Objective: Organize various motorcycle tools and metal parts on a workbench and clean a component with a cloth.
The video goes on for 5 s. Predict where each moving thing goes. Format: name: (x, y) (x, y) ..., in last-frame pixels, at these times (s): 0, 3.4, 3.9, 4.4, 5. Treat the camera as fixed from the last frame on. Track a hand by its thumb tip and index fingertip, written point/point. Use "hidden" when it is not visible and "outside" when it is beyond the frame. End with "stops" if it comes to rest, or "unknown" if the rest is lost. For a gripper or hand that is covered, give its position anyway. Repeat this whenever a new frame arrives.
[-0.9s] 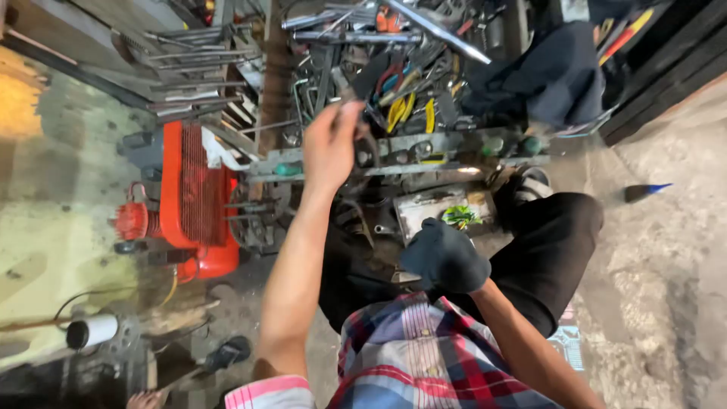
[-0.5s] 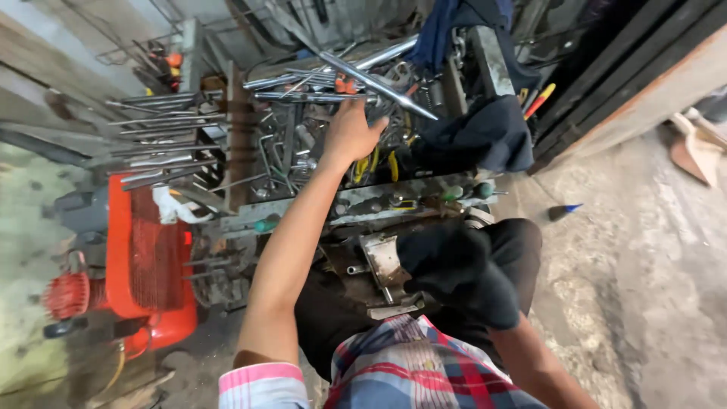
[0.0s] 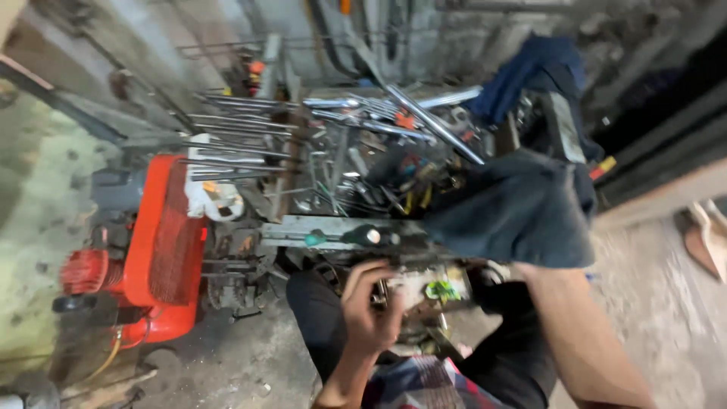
dark blue-grey cloth: (517, 214) (298, 72) (288, 84) (292, 57) (307, 58)
right hand: (556, 166)/(511, 165) (280, 83)/(277, 76) (274, 97)/(270, 85) (290, 63)/(283, 53) (305, 54)/(302, 49)

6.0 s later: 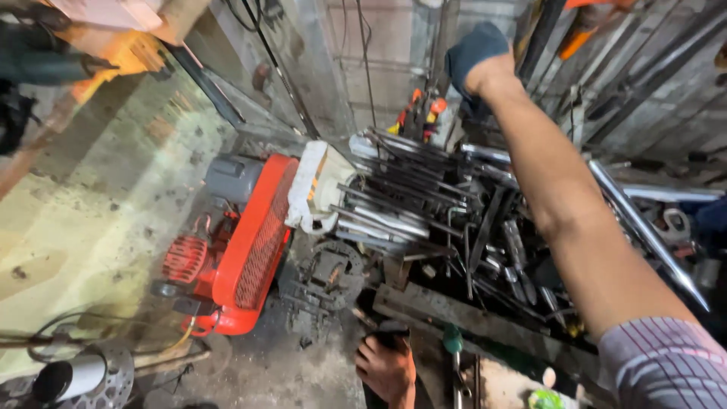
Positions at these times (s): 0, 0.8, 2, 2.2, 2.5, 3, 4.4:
dark blue-grey cloth: (474, 57) (468, 53) (445, 84) (443, 80) (460, 68) (458, 53) (482, 111)
right hand: (470, 70)/(469, 66) (453, 55)/(452, 53) (436, 100)/(422, 91) (431, 93)/(424, 82) (451, 51)/(447, 46) (468, 31)/(472, 22) (462, 80)/(455, 71)

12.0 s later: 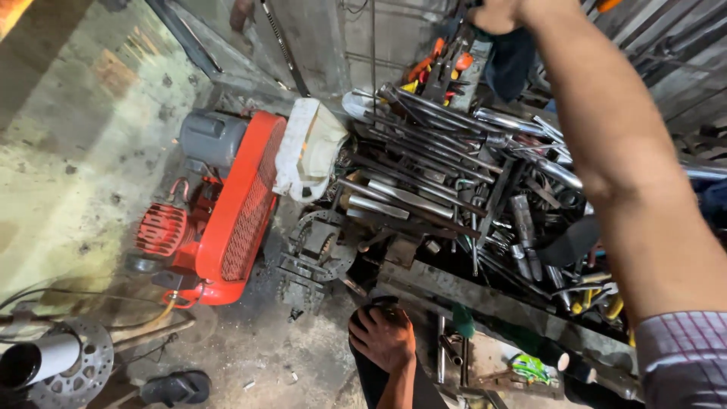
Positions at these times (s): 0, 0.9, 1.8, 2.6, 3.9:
dark blue-grey cloth: hidden (485, 76) (499, 68) (502, 63) (484, 55)

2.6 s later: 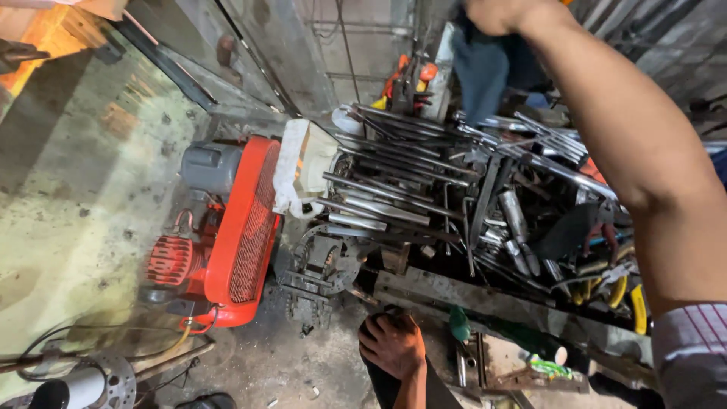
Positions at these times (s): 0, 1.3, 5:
dark blue-grey cloth: (483, 66) (460, 62) (448, 65)
right hand: (467, 15)/(472, 11) (459, 15)/(460, 6) (415, 18)/outside

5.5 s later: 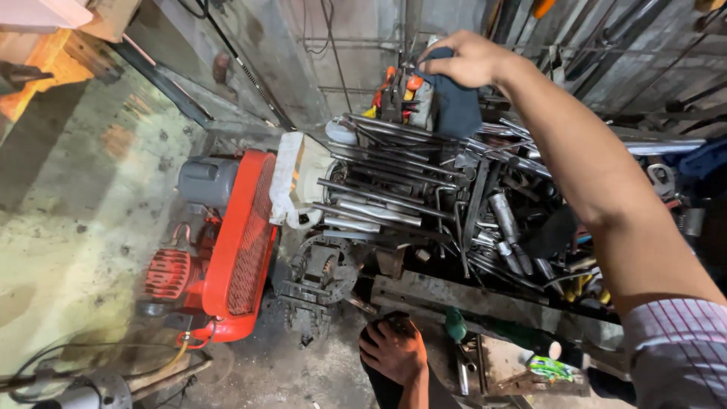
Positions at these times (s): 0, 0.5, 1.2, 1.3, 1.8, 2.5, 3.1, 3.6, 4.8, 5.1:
dark blue-grey cloth: (454, 100) (477, 121) (608, 234) (604, 244) (480, 310) outside outside outside (536, 306) (638, 340)
left hand: (405, 320)/(382, 324) (406, 312)/(381, 316) (398, 312)/(378, 317) (399, 316)/(382, 319) outside outside outside outside (503, 273)/(486, 258) (564, 321)/(535, 294)
right hand: (423, 71)/(418, 63) (459, 92)/(455, 82) (598, 199)/(589, 171) (585, 222)/(592, 176) (487, 322)/(475, 289) outside outside outside outside outside

